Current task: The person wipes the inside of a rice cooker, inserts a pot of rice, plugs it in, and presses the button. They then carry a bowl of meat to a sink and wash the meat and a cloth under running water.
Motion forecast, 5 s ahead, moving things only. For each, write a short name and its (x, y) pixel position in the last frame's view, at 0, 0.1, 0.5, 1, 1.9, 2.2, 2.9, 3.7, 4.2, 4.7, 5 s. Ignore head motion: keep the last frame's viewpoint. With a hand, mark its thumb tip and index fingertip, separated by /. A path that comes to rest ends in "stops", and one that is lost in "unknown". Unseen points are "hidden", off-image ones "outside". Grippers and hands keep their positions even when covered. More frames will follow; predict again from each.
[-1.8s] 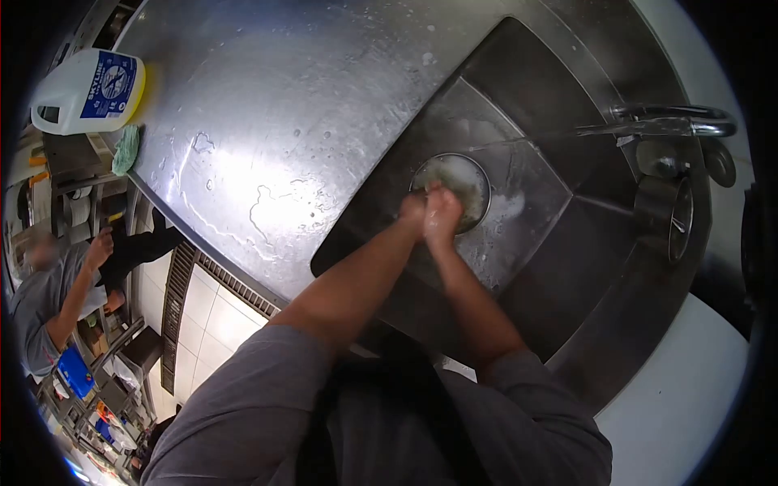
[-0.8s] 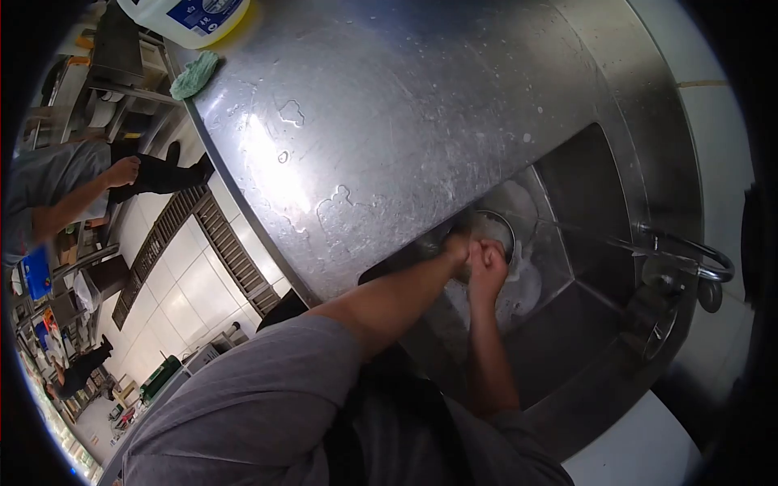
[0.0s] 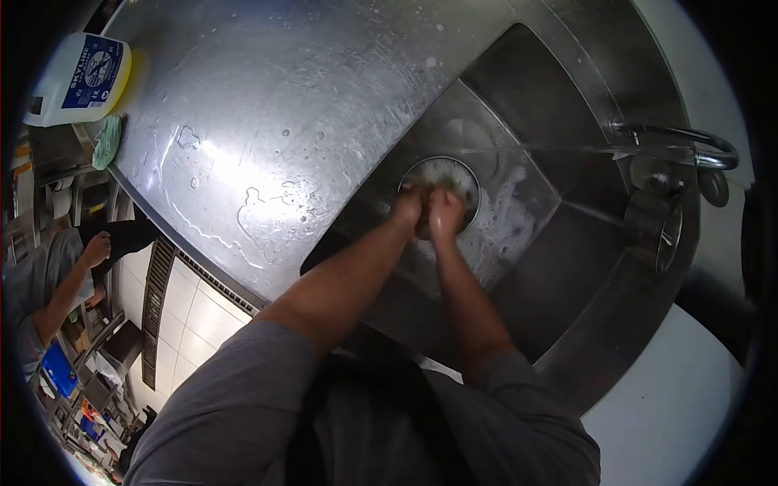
pink cloth: (424, 207) (415, 224) (425, 199) (413, 227) (422, 220) (428, 220) (441, 211) (439, 223) (428, 206) (578, 140) (633, 131)
left hand: (419, 182)/(433, 194) (417, 187)/(427, 198) (425, 191)/(432, 204) (438, 203)/(434, 202) (434, 196)/(440, 207) (443, 199)/(446, 209) (441, 191)/(443, 210) (438, 198)/(447, 209) (422, 192)/(424, 193) (575, 138)/(577, 131) (676, 144)/(671, 135)
right hand: (441, 182)/(432, 198) (426, 200)/(416, 218) (444, 181)/(426, 188) (427, 205)/(417, 224) (437, 177)/(431, 202) (440, 179)/(434, 202) (461, 164)/(448, 180) (450, 181)/(443, 201) (426, 185)/(431, 198) (611, 106)/(600, 104) (625, 140)/(604, 128)

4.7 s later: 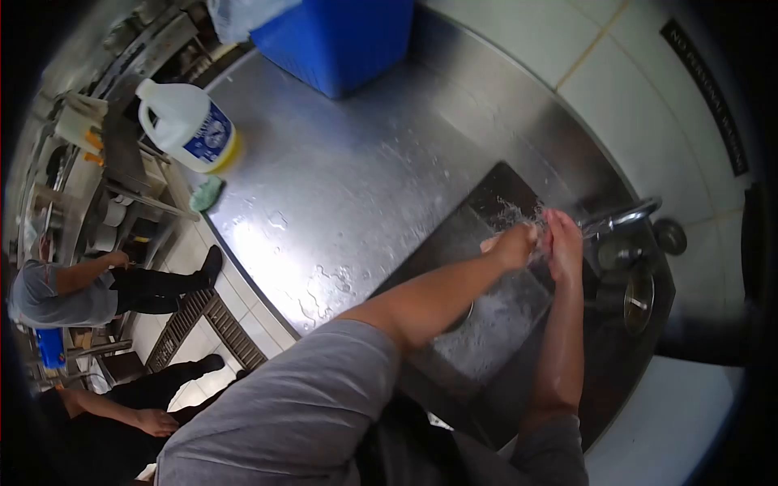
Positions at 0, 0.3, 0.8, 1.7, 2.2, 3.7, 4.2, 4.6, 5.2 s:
pink cloth: (532, 241) (566, 224) (522, 247) (534, 229) (529, 245) (535, 256) (561, 243) (561, 241) (554, 257)
left hand: (534, 240)/(537, 235) (594, 221)/(592, 216) (552, 228)/(553, 247) (536, 205)/(546, 215) (541, 220)/(535, 230) (546, 237)/(543, 246) (545, 251)/(549, 236) (556, 257)/(558, 237) (571, 238)/(572, 255)
right hand: (548, 212)/(542, 212) (564, 232)/(552, 228) (557, 221)/(547, 233) (560, 229)/(559, 230) (561, 210)/(548, 223) (551, 240)/(539, 247) (577, 227)/(576, 234) (588, 233)/(578, 224) (582, 220)/(572, 209)

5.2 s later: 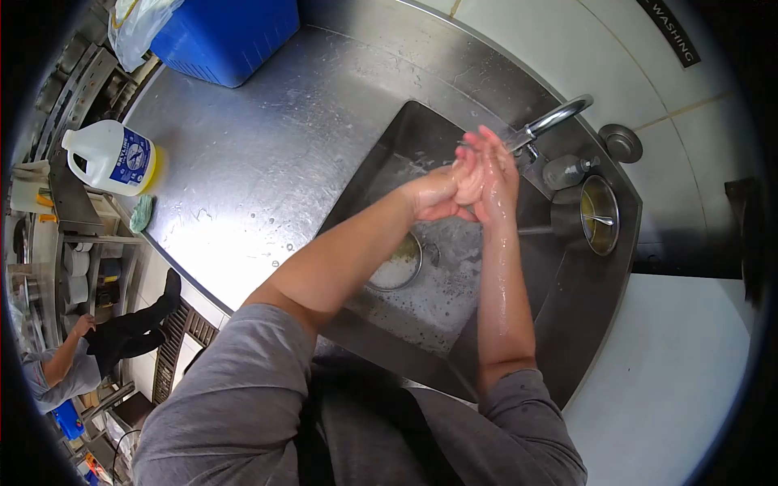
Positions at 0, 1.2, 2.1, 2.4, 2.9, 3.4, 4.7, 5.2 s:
pink cloth: (469, 181) (470, 165) (478, 172) (476, 179) (488, 182) (474, 166) (482, 163) (486, 170)
left hand: (482, 156)/(492, 175) (452, 172)/(461, 156) (469, 173)/(466, 163) (451, 158)/(444, 138) (480, 191)/(490, 173) (465, 118)/(477, 138) (476, 190)/(466, 188) (484, 201)/(479, 195)
right hand: (491, 134)/(479, 126) (492, 154)/(482, 153) (502, 132)/(494, 130) (510, 145)/(503, 139) (503, 172)/(476, 160) (490, 151)/(491, 149) (486, 137)/(482, 129) (493, 133)/(482, 140)

